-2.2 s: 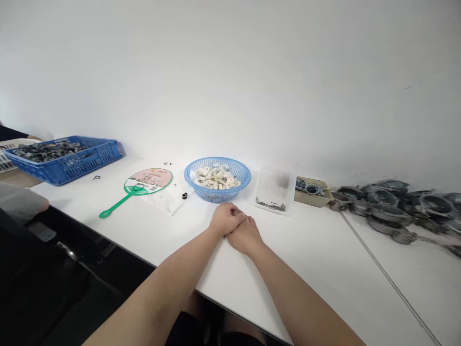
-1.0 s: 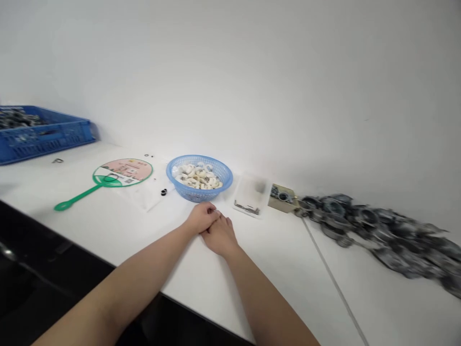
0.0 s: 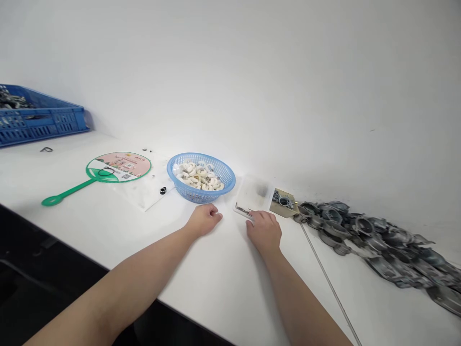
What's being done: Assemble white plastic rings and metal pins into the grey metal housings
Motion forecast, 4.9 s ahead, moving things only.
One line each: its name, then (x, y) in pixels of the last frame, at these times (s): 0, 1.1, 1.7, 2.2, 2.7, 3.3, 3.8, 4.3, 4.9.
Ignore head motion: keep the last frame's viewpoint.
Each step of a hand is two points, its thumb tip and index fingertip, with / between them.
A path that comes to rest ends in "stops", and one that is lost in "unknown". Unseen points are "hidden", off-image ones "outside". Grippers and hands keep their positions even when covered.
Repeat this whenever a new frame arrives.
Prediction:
left hand: (219, 214)/(218, 215) (237, 210)/(238, 210) (238, 210)/(239, 210) (238, 209)/(238, 208) (237, 207)/(237, 207) (236, 206)/(237, 207) (236, 206)/(236, 205) (236, 205)/(235, 202) (232, 207)/(233, 202)
right hand: (251, 221)/(250, 213) (253, 217)/(255, 215) (249, 212)/(251, 210) (248, 210)/(251, 209) (251, 204)/(250, 208) (257, 213)/(255, 216) (267, 224)/(277, 219) unknown

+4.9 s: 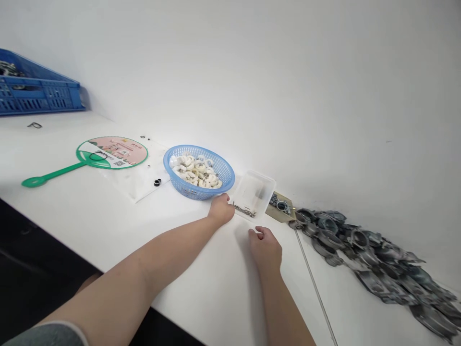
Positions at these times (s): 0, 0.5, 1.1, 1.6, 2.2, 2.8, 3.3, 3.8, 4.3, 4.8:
grey metal housing: hidden hidden hidden hidden hidden (121, 142) (116, 134) (217, 241) (235, 235) (230, 233)
left hand: (229, 206)/(230, 201) (229, 208)/(230, 208) (212, 219)/(217, 221) (212, 216)/(216, 215) (203, 199)/(202, 197) (129, 148)/(114, 135) (123, 139)/(113, 134) (224, 246)/(218, 227) (240, 255)/(237, 241) (230, 251)/(224, 210)
right hand: (251, 231)/(254, 229) (250, 231)/(251, 233) (213, 229)/(212, 223) (213, 224)/(210, 218) (215, 216)/(214, 214) (214, 212)/(215, 212) (216, 214)/(217, 212) (225, 244)/(229, 223) (243, 230)/(237, 232) (242, 227)/(230, 235)

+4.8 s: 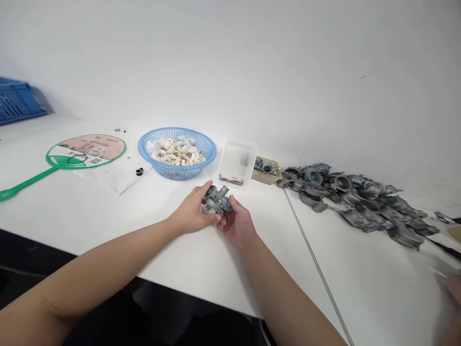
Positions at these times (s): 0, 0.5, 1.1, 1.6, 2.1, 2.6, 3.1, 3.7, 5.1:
grey metal housing: (218, 201) (212, 202) (211, 202) (215, 200) (209, 204) stops
left hand: (219, 216)/(209, 181) (216, 209)/(208, 200) (208, 187)/(210, 205) (205, 186)/(204, 205) (212, 216)/(212, 200) (209, 212)/(210, 194) (166, 135)/(167, 138) (192, 152)/(192, 146) (208, 205)/(210, 186)
right hand: (229, 193)/(218, 202) (226, 192)/(214, 207) (216, 201)/(215, 200) (225, 193)/(219, 201) (217, 201)/(214, 203) (208, 213)/(209, 199) (214, 213)/(213, 203) (220, 212)/(215, 202) (211, 214)/(211, 205)

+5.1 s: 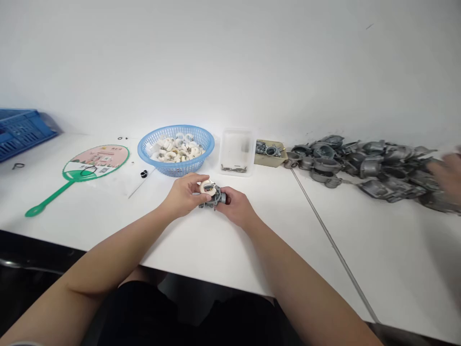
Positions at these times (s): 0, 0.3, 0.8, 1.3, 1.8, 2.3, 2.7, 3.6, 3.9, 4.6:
white plastic ring: (207, 187) (204, 184) (206, 197) (207, 197) (207, 196) (210, 194) (211, 193) stops
left hand: (210, 197)/(210, 178) (202, 189)/(207, 180) (204, 199)/(213, 193) (210, 203)/(210, 196) (209, 203)/(209, 195) (212, 203)/(211, 185) (214, 203)/(213, 185) (215, 200)/(214, 184) stops
right hand: (216, 205)/(215, 197) (215, 206)/(214, 197) (218, 207)/(215, 198) (221, 207)/(216, 198) (221, 207)/(216, 199) (220, 207)/(215, 200) (220, 205)/(214, 198) (218, 202)/(215, 194) (217, 201)/(212, 190) (227, 200)/(227, 184)

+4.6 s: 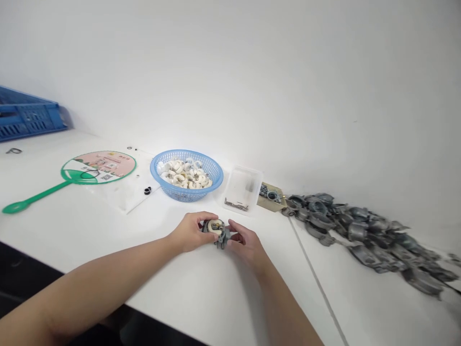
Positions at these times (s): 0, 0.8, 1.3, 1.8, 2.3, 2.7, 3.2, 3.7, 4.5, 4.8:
thin metal pin: hidden hidden hidden hidden (242, 235) (232, 231) (230, 231) (228, 229) stops
right hand: (228, 239)/(228, 220) (237, 202)/(231, 201) (235, 201)/(230, 200) (237, 194)/(231, 191) (244, 226)/(246, 215) (233, 229)/(246, 223) (231, 229)/(246, 222) (229, 229)/(244, 225) stops

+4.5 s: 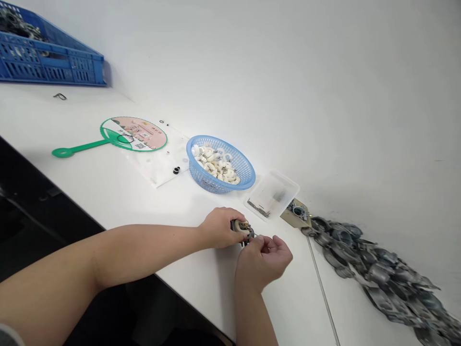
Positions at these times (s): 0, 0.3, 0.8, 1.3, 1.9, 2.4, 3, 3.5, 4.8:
right hand: (257, 237)/(273, 237) (258, 235)/(273, 237) (258, 235)/(271, 236) (254, 237)/(269, 237) (251, 243)/(267, 238) stops

